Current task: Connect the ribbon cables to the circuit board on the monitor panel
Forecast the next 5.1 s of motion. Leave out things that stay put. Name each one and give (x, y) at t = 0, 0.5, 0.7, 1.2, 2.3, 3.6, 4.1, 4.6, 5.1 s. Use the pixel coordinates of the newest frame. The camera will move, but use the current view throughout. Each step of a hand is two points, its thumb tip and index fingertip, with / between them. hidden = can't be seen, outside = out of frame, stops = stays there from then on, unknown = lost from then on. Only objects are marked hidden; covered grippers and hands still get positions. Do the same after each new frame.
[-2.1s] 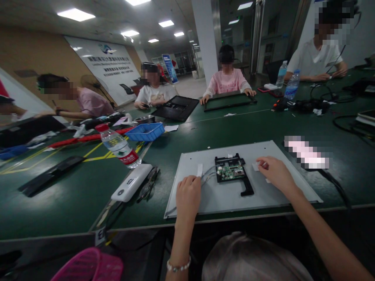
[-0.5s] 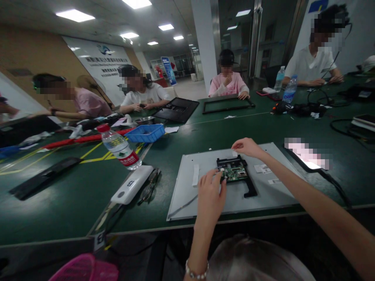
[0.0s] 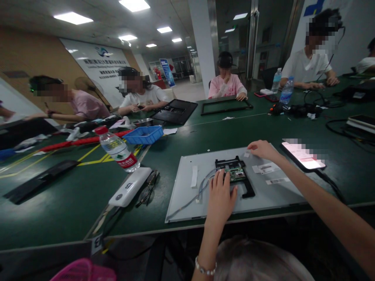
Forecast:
short white tape piece: (257, 169) (257, 169) (257, 169) hidden (256, 168) (247, 168) stops
left hand: (234, 187)/(231, 174) (234, 188)/(231, 174) (234, 188)/(231, 174) (234, 188)/(230, 174) (234, 188)/(230, 174) (234, 187)/(231, 174) (230, 184)/(229, 171) (196, 172)/(198, 163) (200, 165)/(200, 167)
right hand: (252, 151)/(248, 150) (249, 155)/(250, 157) (241, 154)/(241, 157) (224, 160)/(225, 163) (258, 168)/(255, 166) (247, 172)/(243, 164) (253, 165)/(248, 160) (251, 168)/(246, 168) (249, 171)/(243, 170)

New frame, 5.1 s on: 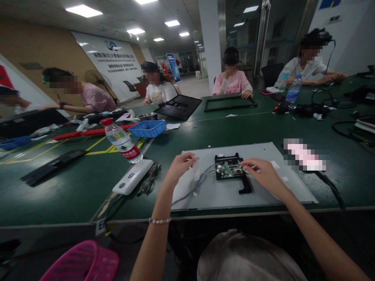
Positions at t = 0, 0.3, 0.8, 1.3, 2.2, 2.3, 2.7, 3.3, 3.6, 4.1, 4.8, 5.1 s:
long white tape strip: (195, 168) (203, 177) (203, 177) (203, 176) (202, 170) (201, 168) (196, 169) stops
short white tape piece: (244, 167) (247, 170) (247, 170) (247, 170) (246, 169) (247, 169) (256, 168) hidden hidden hidden hidden hidden
left hand: (198, 159)/(199, 162) (204, 169)/(205, 168) (203, 181)/(208, 173) (204, 180)/(205, 170) (201, 182)/(207, 177) (198, 179)/(203, 174) (196, 180)/(198, 178) (233, 179)/(231, 165) stops
right hand: (246, 168)/(240, 167) (227, 183)/(217, 182) (209, 201)/(202, 195) (211, 200)/(204, 195) (253, 174)/(247, 171) (256, 173)/(250, 172) (264, 172)/(257, 168) (225, 156)/(222, 155) (225, 153)/(225, 156) (223, 156)/(220, 153) (220, 155)/(221, 153) (223, 153)/(221, 154)

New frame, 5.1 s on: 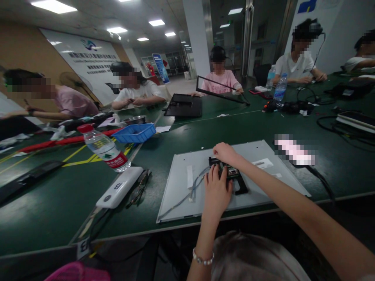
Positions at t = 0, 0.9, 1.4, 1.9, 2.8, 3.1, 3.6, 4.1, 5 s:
small translucent tape piece: (214, 154) (242, 152) (244, 151) (242, 152) hidden hidden (231, 158) (231, 157) hidden
right hand: (217, 155)/(215, 155) (247, 149)/(244, 150) (242, 155)/(241, 152) (243, 151)/(242, 153) (227, 157)/(225, 158) (228, 156)/(225, 156) (228, 158)/(225, 159) (227, 158)/(224, 159) (247, 157)/(244, 153)

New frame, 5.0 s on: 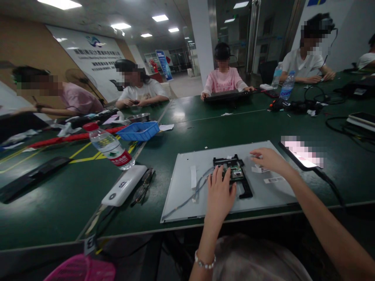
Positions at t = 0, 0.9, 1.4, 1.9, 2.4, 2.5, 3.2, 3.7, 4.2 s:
long white tape strip: (193, 176) (193, 176) (193, 176) (193, 176) (193, 176) (193, 177) (193, 181) (195, 171) (203, 180)
short white tape piece: (256, 169) (248, 170) (246, 172) (245, 172) (247, 172) (247, 172) hidden hidden hidden
left hand: (232, 184)/(231, 170) (233, 182)/(232, 167) (249, 186)/(247, 175) (249, 187)/(248, 174) (217, 175)/(217, 164) (204, 173)/(202, 163) (190, 170)/(193, 168) (194, 167)/(196, 165) (197, 172)/(197, 168)
right hand: (252, 159)/(248, 154) (252, 171)/(247, 170) (251, 174)/(245, 174) (253, 173)/(246, 173) (254, 173)/(248, 171) (253, 174)/(247, 172) (244, 191)/(235, 175) stops

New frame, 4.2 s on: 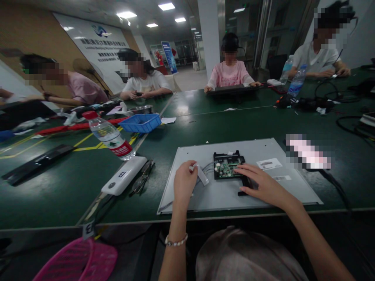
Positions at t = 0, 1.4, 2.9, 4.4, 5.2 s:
long white tape strip: (202, 175) (199, 170) (192, 169) stops
small translucent tape piece: hidden hidden hidden (248, 150) (228, 153)
short white tape piece: hidden (246, 169) (256, 163) stops
left hand: (196, 166)/(196, 162) (207, 185)/(208, 178) (234, 184)/(232, 169) stops
right hand: (243, 189)/(235, 171) (253, 175)/(247, 172) (251, 161)/(245, 156) (247, 150)/(246, 152) (226, 154)/(223, 153)

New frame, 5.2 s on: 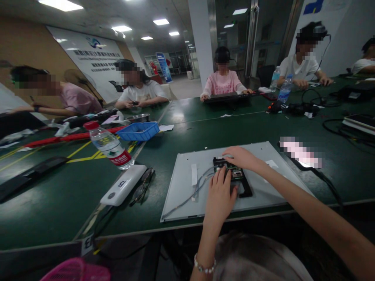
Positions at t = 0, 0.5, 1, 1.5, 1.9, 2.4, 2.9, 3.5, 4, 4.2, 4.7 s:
long white tape strip: (194, 174) (194, 174) (194, 174) (194, 174) (194, 174) (198, 173) (202, 171) (203, 180) stops
short white tape piece: (256, 165) (256, 164) (248, 167) stops
left hand: (235, 187)/(233, 172) (235, 187)/(232, 172) (235, 187)/(232, 171) (250, 184)/(247, 172) (252, 183)/(248, 174) (200, 168)/(199, 158) (195, 160)/(197, 162) (197, 174)/(196, 162) (203, 182)/(205, 174) (204, 183)/(205, 173) (208, 183)/(206, 174)
right hand: (226, 158)/(223, 157) (255, 164)/(253, 160) (252, 167)/(248, 165) (247, 170)/(244, 168) (251, 174)/(245, 173) (256, 171)/(251, 170) (257, 170)/(250, 169) (212, 205)/(203, 190) (206, 225)/(203, 194) (206, 228)/(203, 196) (228, 204)/(220, 197)

